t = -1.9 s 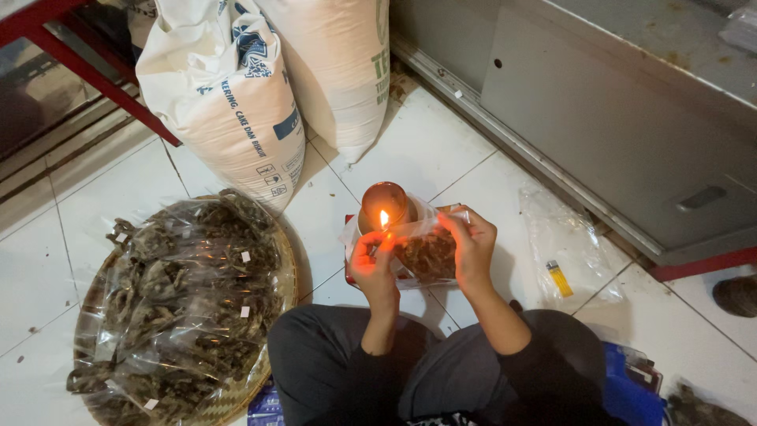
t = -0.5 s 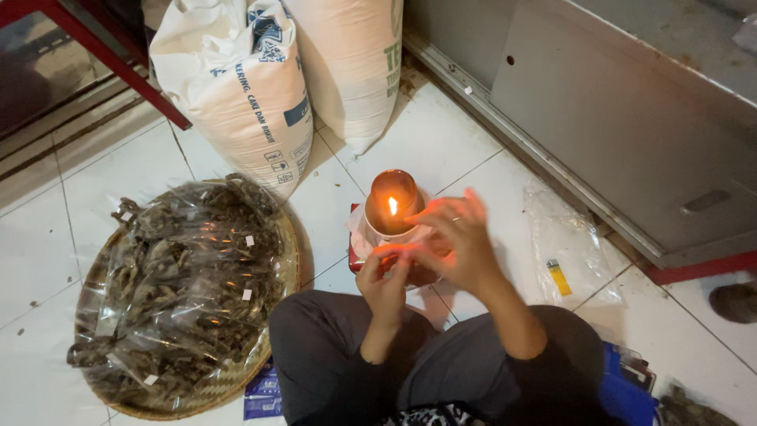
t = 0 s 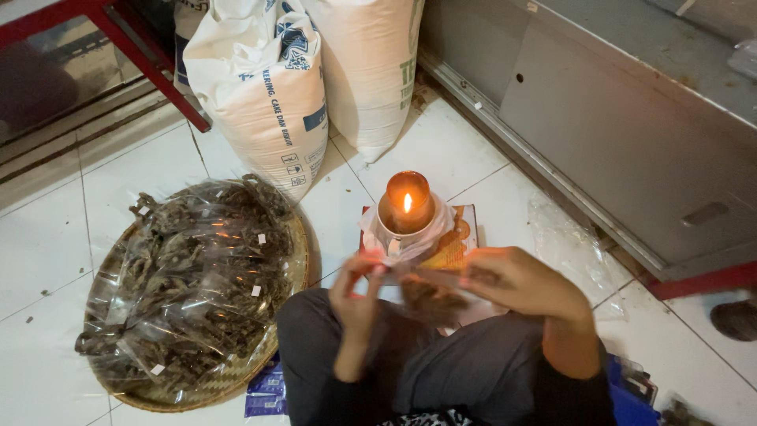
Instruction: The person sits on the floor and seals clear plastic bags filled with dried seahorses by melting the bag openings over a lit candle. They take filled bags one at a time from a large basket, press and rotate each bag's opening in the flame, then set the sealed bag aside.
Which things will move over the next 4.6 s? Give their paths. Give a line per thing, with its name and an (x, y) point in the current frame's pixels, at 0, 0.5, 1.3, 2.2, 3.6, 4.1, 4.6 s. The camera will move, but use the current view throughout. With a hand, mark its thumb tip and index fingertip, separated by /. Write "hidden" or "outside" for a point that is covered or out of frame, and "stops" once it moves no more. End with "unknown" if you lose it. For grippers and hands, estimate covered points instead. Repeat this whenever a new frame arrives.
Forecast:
clear plastic bag of dried seahorses: hidden (215, 343) (233, 309) (437, 268) (479, 326) (452, 318) (445, 300)
left hand: (373, 263)/(363, 254) (214, 300)/(167, 327) (266, 297)/(216, 297) (437, 259)/(430, 249) (437, 272)/(456, 254) (409, 262)/(423, 268) (431, 247)/(427, 233)

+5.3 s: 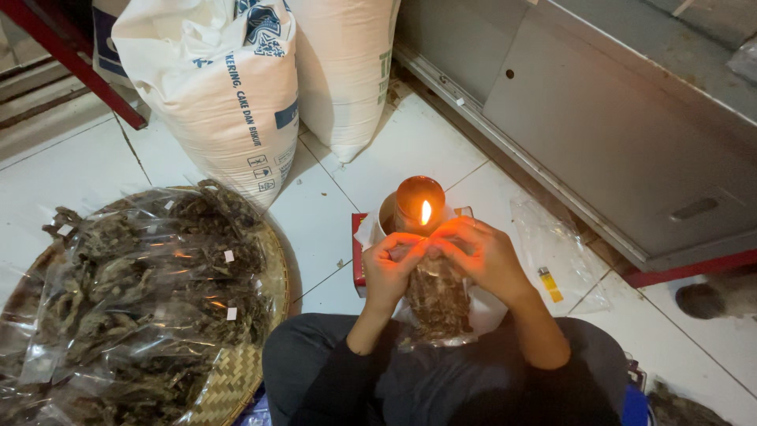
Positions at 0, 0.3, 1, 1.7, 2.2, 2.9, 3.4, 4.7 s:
clear plastic bag of dried seahorses: (438, 297) (435, 288) (433, 282) (429, 284) (427, 282) (424, 281) (421, 285) (414, 287)
left hand: (421, 244)/(420, 241) (418, 238)/(417, 232) (419, 236)/(415, 231) (413, 238)/(411, 235) (411, 244)/(410, 236) (404, 249)/(404, 242) (397, 253)/(399, 248) (380, 269)/(383, 264)
right hand: (443, 245)/(441, 234) (442, 239)/(440, 229) (440, 238)/(446, 228) (437, 232)/(443, 228) (437, 232)/(440, 228) (432, 234)/(428, 227) (431, 232)/(420, 231) (422, 236)/(408, 245)

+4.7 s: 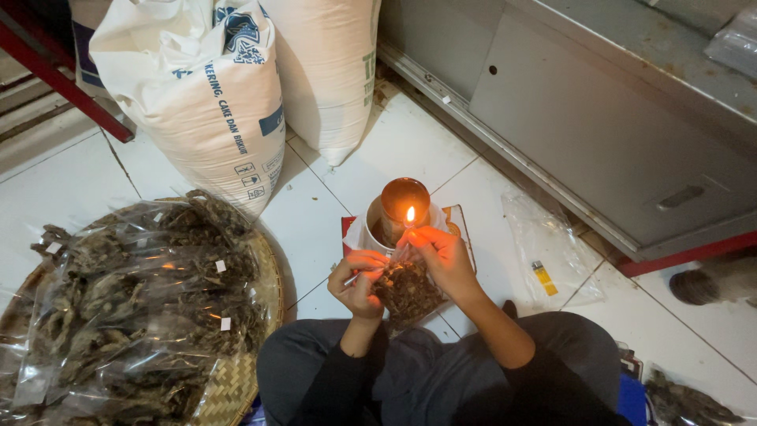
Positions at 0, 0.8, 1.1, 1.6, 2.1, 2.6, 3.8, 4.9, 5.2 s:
clear plastic bag of dried seahorses: (409, 288) (412, 293) (423, 308) (422, 301) (422, 301) (432, 293) (425, 297) (420, 293) (431, 269)
left hand: (374, 271)/(377, 266) (378, 278)/(380, 273) (401, 286)/(409, 279) (403, 277)/(409, 270) (398, 275)/(402, 270) (400, 255)/(403, 252) (401, 266)/(404, 262) (386, 262)/(388, 259) (403, 246)/(403, 247)
right hand: (415, 236)/(402, 245) (419, 244)/(413, 240) (434, 286)/(433, 259) (465, 259)/(460, 218) (498, 224)/(495, 222) (449, 239)/(445, 238) (466, 244)/(463, 239) (440, 249)/(434, 246) (446, 238)/(443, 244)

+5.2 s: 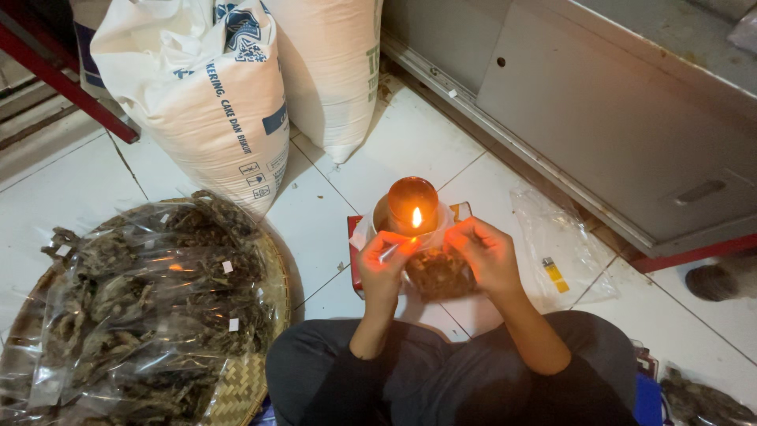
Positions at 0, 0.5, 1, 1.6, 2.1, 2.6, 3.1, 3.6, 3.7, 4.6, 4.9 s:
left hand: (410, 244)/(410, 244) (411, 238)/(410, 237) (413, 236)/(410, 235) (413, 239)/(412, 236) (414, 239)/(411, 234) (416, 240)/(412, 237) (415, 242)/(412, 239) (418, 247)/(382, 243) stops
right hand: (453, 235)/(450, 241) (454, 228)/(448, 233) (460, 225)/(454, 231) (467, 224)/(462, 228) (471, 222)/(467, 227) (479, 223)/(478, 230) (486, 223)/(482, 231) (486, 225)/(483, 232) (485, 225)/(481, 234) (492, 226)/(482, 236) (492, 226)/(485, 236)

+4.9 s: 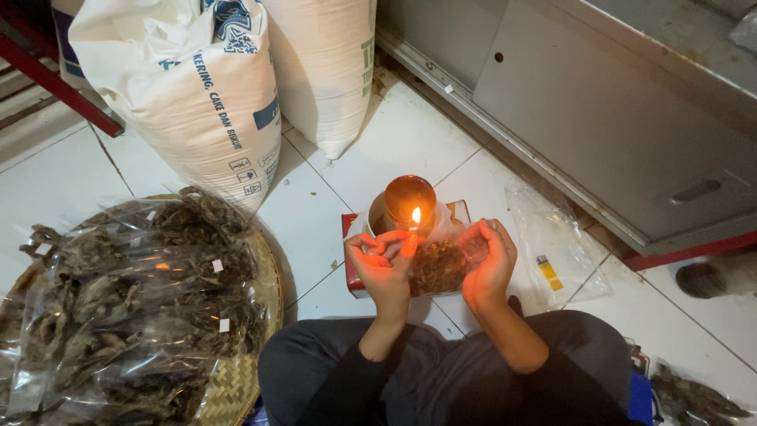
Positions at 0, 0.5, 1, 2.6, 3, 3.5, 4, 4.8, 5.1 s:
clear plastic bag of dried seahorses: hidden hidden hidden hidden (124, 382) (319, 289) (437, 294) (448, 310) (453, 330)
left hand: (410, 241)/(377, 240) (414, 241)/(379, 241) (433, 268)/(399, 267) (126, 330)/(122, 350) (67, 390)/(76, 391) (287, 297)/(277, 306) (423, 268)/(407, 276) (427, 271)/(428, 264) (410, 266)/(424, 253)
right hand: (487, 224)/(479, 234) (490, 224)/(482, 235) (447, 259)/(455, 233) outside (688, 263)/(712, 262) (430, 289)/(430, 254) (461, 290)/(460, 246) (476, 256)/(462, 257) (485, 255)/(471, 246)

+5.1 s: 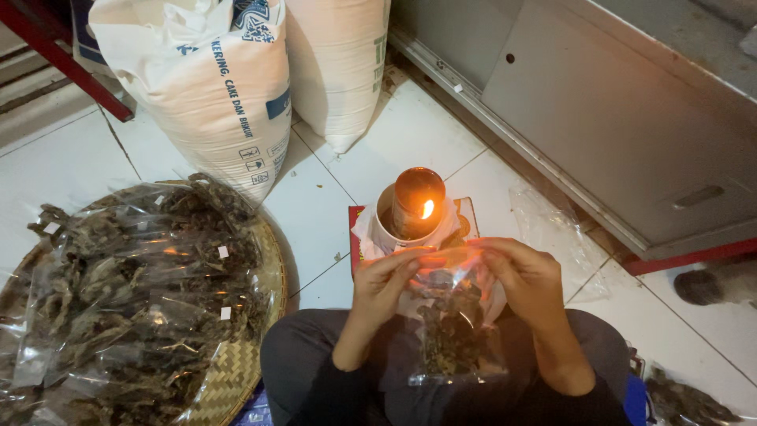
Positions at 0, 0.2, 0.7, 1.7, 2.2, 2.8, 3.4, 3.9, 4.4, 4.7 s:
clear plastic bag of dried seahorses: (453, 325) (461, 330) (453, 313) (443, 305) (437, 290) (434, 278) (427, 277) (423, 272) (420, 266) (419, 265)
left hand: (414, 260)/(428, 248) (408, 263)/(427, 248) (399, 255)/(416, 257) (421, 252)/(392, 235) (418, 240)/(383, 235) (420, 235)/(387, 235) (415, 234)/(379, 236) (412, 236)/(375, 238) (408, 243)/(372, 248) (405, 243)/(369, 249)
right hand: (487, 253)/(474, 244) (493, 254)/(477, 244) (491, 252)/(476, 248) (479, 247)/(463, 240) (467, 237)/(459, 224) (433, 232)/(447, 225) (433, 232)/(445, 226) (433, 231)/(440, 224) (428, 229)/(433, 221) (426, 229)/(431, 221)

